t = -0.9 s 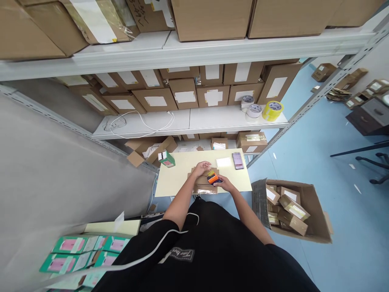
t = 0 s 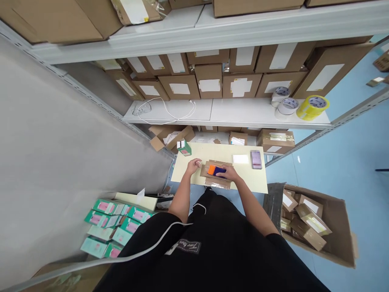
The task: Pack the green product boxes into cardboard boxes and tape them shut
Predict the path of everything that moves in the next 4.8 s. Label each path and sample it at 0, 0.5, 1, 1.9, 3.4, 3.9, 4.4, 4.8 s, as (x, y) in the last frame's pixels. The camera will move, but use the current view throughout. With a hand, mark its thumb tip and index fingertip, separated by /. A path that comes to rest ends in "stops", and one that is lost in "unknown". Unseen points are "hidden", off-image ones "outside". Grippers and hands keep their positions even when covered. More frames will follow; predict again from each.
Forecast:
small brown cardboard box: (218, 176) (218, 176) (218, 174) (219, 173) (220, 173) (219, 172) (217, 163) (216, 161)
orange and blue tape dispenser: (216, 170) (213, 168) (213, 168) (243, 175) (250, 181) stops
left hand: (199, 166)/(202, 162) (202, 167)/(204, 163) (206, 170)/(206, 164) (209, 174)/(210, 162) (210, 167)/(206, 160) (208, 162)/(201, 160) (207, 169)/(201, 162) (208, 170)/(204, 161)
right hand: (216, 174)/(220, 171) (213, 172)/(216, 169) (213, 171)/(217, 170) (242, 175)/(249, 176) (225, 173)/(230, 175) (229, 169)/(230, 173) (230, 170)/(229, 166) (228, 173)/(229, 165)

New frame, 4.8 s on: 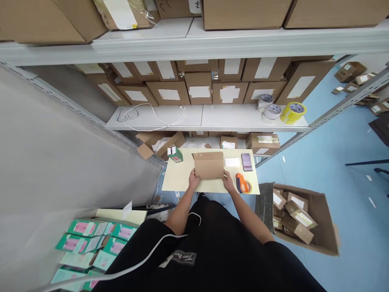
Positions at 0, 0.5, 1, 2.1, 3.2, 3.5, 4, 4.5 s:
small brown cardboard box: (209, 166) (209, 167) (210, 169) (209, 166) (198, 198) (177, 233) outside outside
left hand: (201, 176)/(197, 167) (203, 176)/(194, 166) (206, 178)/(202, 168) (202, 178)/(201, 176) (193, 212)/(192, 214) (173, 256)/(174, 256) outside outside
right hand: (222, 177)/(223, 169) (224, 181)/(226, 169) (215, 178)/(215, 168) (217, 174)/(221, 157) (202, 183)/(202, 184) (177, 213)/(177, 214) outside outside

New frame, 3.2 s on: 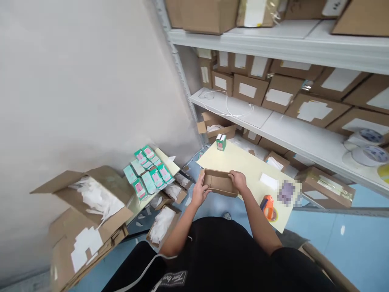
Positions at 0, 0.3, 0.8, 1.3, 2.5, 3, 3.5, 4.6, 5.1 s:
small brown cardboard box: (219, 183) (186, 196) (119, 233) (105, 236) (86, 248) (90, 245) (164, 219) (229, 159) (226, 157)
wad of white packing paper: hidden hidden hidden (102, 198) (63, 225) (75, 251) (156, 230) (223, 155) (216, 144)
left hand: (210, 189)/(208, 191) (181, 206)/(181, 207) (130, 245)/(127, 245) (118, 250)/(116, 249) (105, 255)/(103, 253) (112, 251)/(109, 250) (166, 229)/(166, 226) (222, 169)/(223, 168) (216, 148)/(218, 142)
right hand: (229, 174)/(228, 176) (199, 182)/(198, 182) (131, 205)/(129, 197) (104, 205)/(102, 195) (81, 212)/(86, 212) (108, 231)/(113, 223) (181, 208)/(183, 197) (240, 166)/(246, 161) (224, 137)/(224, 139)

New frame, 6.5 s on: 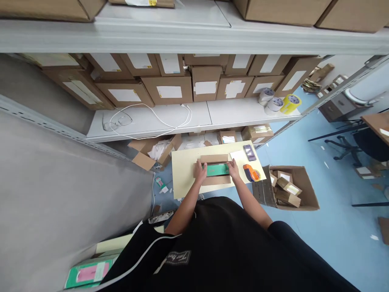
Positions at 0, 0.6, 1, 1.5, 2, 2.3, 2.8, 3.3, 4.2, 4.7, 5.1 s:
small brown cardboard box: (215, 170) (218, 169) (229, 186) (238, 250) outside outside outside outside outside (247, 227) (237, 192)
green product box: (216, 170) (216, 170) (221, 183) (225, 239) outside outside outside outside outside (247, 230) (236, 196)
handful of white paper strips: hidden hidden hidden hidden hidden hidden outside outside outside (245, 222) (238, 193)
left hand: (205, 164)/(199, 160) (214, 179)/(211, 177) (219, 193)/(218, 193) (226, 252)/(226, 250) outside outside outside outside outside (232, 231)/(231, 230) (222, 199)/(222, 199)
right hand: (227, 162)/(231, 157) (225, 169)/(226, 162) (234, 178)/(230, 169) (232, 225)/(222, 218) outside outside outside outside (221, 277)/(210, 269) (246, 206)/(240, 194) (242, 187)/(240, 176)

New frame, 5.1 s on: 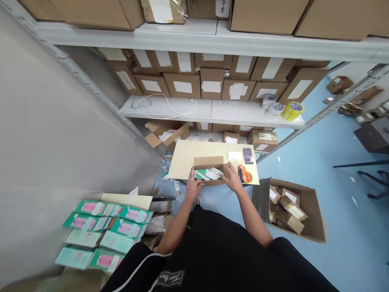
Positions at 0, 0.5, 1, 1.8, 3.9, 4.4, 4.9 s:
small brown cardboard box: (210, 171) (208, 160) (210, 161) (209, 158) (210, 160) stops
orange and blue tape dispenser: (244, 174) (244, 174) (244, 174) (244, 174) (243, 173) (232, 162) (218, 159)
green product box: (208, 174) (203, 157) (205, 155) (205, 155) hidden hidden hidden
handful of white paper strips: (212, 174) (204, 158) (204, 155) (204, 155) hidden hidden hidden
left hand: (202, 183)/(203, 183) (202, 169)/(198, 159) (201, 176)/(202, 161) (200, 164)/(198, 156) (211, 167)/(206, 159) (211, 167)/(207, 160) (208, 171)/(210, 161)
right hand: (222, 175)/(222, 165) (221, 169)/(225, 161) (227, 170)/(233, 164) (218, 165)/(222, 162) (238, 175)/(241, 173) (231, 164)/(232, 164) (217, 161)/(216, 160)

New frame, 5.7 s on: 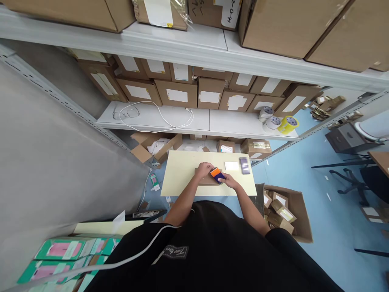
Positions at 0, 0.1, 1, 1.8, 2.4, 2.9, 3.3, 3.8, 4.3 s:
small brown cardboard box: (208, 178) (208, 178) (208, 178) (209, 178) (210, 177) (202, 176) (192, 173) (207, 175) (198, 172)
orange and blue tape dispenser: (217, 174) (216, 174) (209, 175) (208, 174) (218, 175) (224, 174) (193, 170) (211, 174) (215, 175)
left hand: (212, 167)/(214, 169) (210, 166)/(213, 168) (189, 173)/(191, 175) (193, 175)/(191, 177) (198, 174)/(198, 174) (191, 172)/(191, 176) (182, 166)/(185, 168) (199, 169)/(200, 172) (187, 166)/(189, 170)
right hand: (218, 179)/(216, 177) (217, 178)/(216, 176) (210, 174)/(213, 175) (209, 174)/(214, 176) (217, 177)/(225, 174) (223, 173)/(231, 174) (194, 169)/(203, 169) (215, 174)/(221, 176) (217, 175)/(222, 177)

